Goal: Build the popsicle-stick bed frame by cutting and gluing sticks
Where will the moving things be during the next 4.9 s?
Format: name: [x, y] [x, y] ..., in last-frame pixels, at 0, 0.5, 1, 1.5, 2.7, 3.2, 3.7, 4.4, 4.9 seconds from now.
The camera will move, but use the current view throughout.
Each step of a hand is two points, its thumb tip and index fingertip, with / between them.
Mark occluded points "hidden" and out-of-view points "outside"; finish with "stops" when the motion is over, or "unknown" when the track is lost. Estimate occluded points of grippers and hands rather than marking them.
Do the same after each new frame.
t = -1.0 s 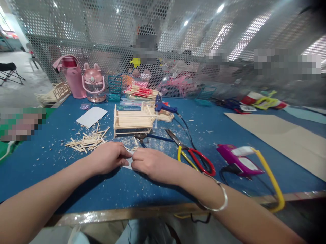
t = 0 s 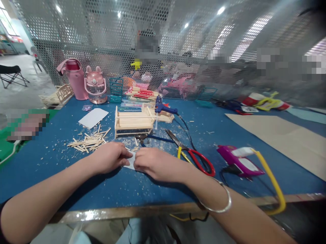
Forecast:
small grey-white sandpaper sheet: [131, 162] [144, 167] [144, 167] [130, 162] [135, 163] [142, 158] [141, 159] [131, 158] [133, 152]
short wooden stick piece: hidden [135, 159] [133, 154] hidden hidden [142, 146] [141, 149] hidden hidden
left hand: [131, 162]/[132, 160] [139, 161]/[134, 169] [133, 157]/[128, 165] [128, 162]/[131, 163] [128, 172]/[131, 160] [129, 156]/[132, 154] [128, 158]/[131, 158] [129, 156]/[131, 158] [123, 167]/[122, 169]
right hand: [137, 166]/[136, 172] [135, 157]/[134, 160] [134, 158]/[135, 158] [131, 164]/[134, 164] [137, 161]/[138, 162] [142, 146]/[142, 149] [143, 150]/[142, 153] [133, 160]/[133, 161] [138, 157]/[141, 159]

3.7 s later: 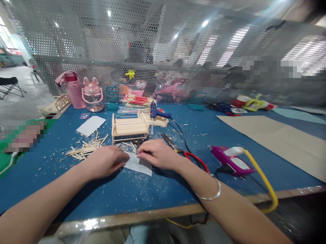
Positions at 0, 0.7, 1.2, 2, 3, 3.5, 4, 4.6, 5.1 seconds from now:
small grey-white sandpaper sheet: [138, 164] [128, 163] [130, 157] [129, 157] [127, 162] [134, 164] [130, 162] stops
short wooden stick piece: [138, 154] hidden hidden hidden hidden [134, 156] [117, 137] [121, 134] [115, 130]
left hand: [125, 163]/[128, 163] [126, 162]/[128, 163] [121, 173]/[120, 175] [122, 158]/[127, 160] [124, 167]/[127, 165] [126, 164]/[129, 162] [104, 119]/[106, 118] [115, 135]/[114, 131] [118, 134]/[118, 131]
right hand: [139, 155]/[139, 157] [130, 166]/[130, 166] [135, 162]/[138, 163] [131, 166]/[132, 166] [129, 169]/[131, 168] [136, 160]/[135, 163] [122, 136]/[119, 138] [124, 132]/[125, 134] [120, 132]/[115, 130]

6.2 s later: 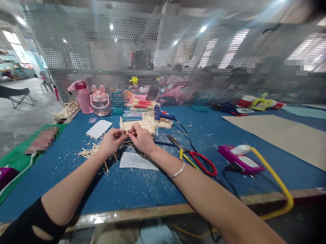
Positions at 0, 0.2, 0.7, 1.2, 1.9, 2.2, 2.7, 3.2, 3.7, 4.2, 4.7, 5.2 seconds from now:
small grey-white sandpaper sheet: [138, 161] [138, 161] [138, 161] [138, 161] [138, 161] [138, 161] [138, 161] [128, 160] [127, 161] [127, 162] stops
short wooden stick piece: [126, 134] [126, 134] [126, 133] [126, 131] [127, 132] [127, 132] [130, 150] hidden hidden hidden hidden hidden
left hand: [126, 136]/[126, 133] [126, 136]/[126, 133] [123, 134]/[121, 131] [123, 134]/[121, 126] [119, 135]/[120, 127] [121, 137]/[121, 129] [122, 151]/[120, 152] [122, 163]/[125, 158] [120, 166]/[122, 162] [122, 164]/[122, 161] [121, 166]/[123, 160] [123, 160]/[125, 160]
right hand: [129, 134]/[130, 131] [129, 134]/[130, 133] [129, 134]/[128, 134] [128, 135]/[126, 130] [132, 134]/[125, 130] [131, 135]/[125, 131] [132, 150]/[130, 149] [129, 160]/[128, 161] [124, 162]/[125, 163] [123, 160]/[125, 160] [123, 159]/[126, 158] [125, 163]/[125, 162]

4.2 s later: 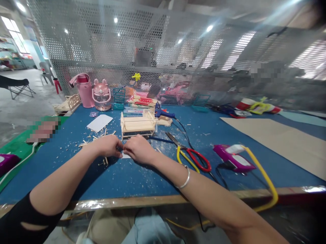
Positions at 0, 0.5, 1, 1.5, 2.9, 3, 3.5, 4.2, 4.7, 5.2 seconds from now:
small grey-white sandpaper sheet: [126, 155] [126, 154] [124, 156] [126, 155] [134, 154] [131, 156] [128, 156] [133, 152] [129, 156] [128, 155]
left hand: [121, 157]/[121, 155] [120, 158]/[122, 154] [123, 153]/[124, 153] [126, 152]/[125, 152] [127, 154]/[129, 153] [127, 154]/[129, 154] [127, 155]/[126, 154] [124, 145]/[125, 146] [122, 148]/[122, 151] [124, 149]/[123, 150]
right hand: [123, 154]/[124, 154] [123, 152]/[125, 152] [125, 156]/[125, 156] [127, 156]/[126, 156] [132, 150]/[132, 149] [133, 152]/[132, 152] [131, 151]/[130, 150] [132, 143]/[130, 144] [124, 152]/[123, 151] [126, 153]/[126, 152]

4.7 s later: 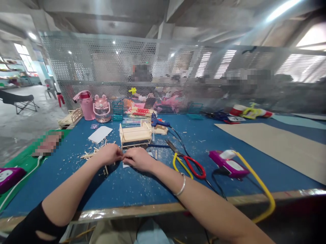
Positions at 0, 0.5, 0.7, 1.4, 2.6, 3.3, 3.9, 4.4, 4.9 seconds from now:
small grey-white sandpaper sheet: [127, 165] [124, 164] [124, 165] [123, 166] [136, 161] stops
short wooden stick piece: hidden hidden hidden hidden [126, 135] [123, 137] [128, 139] [131, 141] hidden
left hand: [121, 158]/[121, 161] [123, 158]/[122, 160] [121, 158]/[122, 159] [120, 158]/[121, 160] [119, 133]/[120, 131] [122, 138]/[123, 122] [130, 141]/[130, 137] [131, 143]/[132, 143] [122, 158]/[123, 158]
right hand: [123, 161]/[122, 161] [124, 162]/[125, 162] [123, 162]/[123, 161] [123, 164]/[122, 165] [131, 141]/[127, 139] [125, 138]/[124, 140] [130, 136]/[128, 143] [132, 140]/[134, 147] [132, 158]/[130, 160]

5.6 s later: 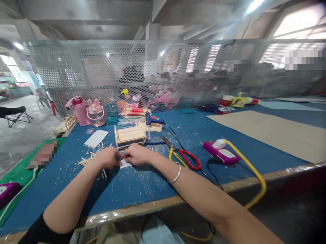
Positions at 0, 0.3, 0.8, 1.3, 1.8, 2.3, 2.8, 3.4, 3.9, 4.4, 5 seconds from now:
small grey-white sandpaper sheet: [125, 164] [124, 164] [123, 167] [124, 164] [132, 158] stops
short wooden stick piece: hidden hidden hidden hidden [125, 148] [120, 139] [121, 140] [119, 140] stops
left hand: [120, 164]/[123, 162] [120, 164]/[122, 163] [120, 164]/[121, 165] [120, 163]/[122, 163] [128, 153]/[124, 156] [117, 139]/[116, 141] [121, 144]/[119, 131] [119, 143]/[120, 131] [118, 144]/[119, 131] [119, 135]/[116, 129] [117, 135]/[114, 129]
right hand: [127, 158]/[126, 160] [126, 159]/[125, 160] [123, 159]/[124, 160] [126, 159]/[125, 160] [126, 151]/[126, 153] [122, 138]/[122, 141] stops

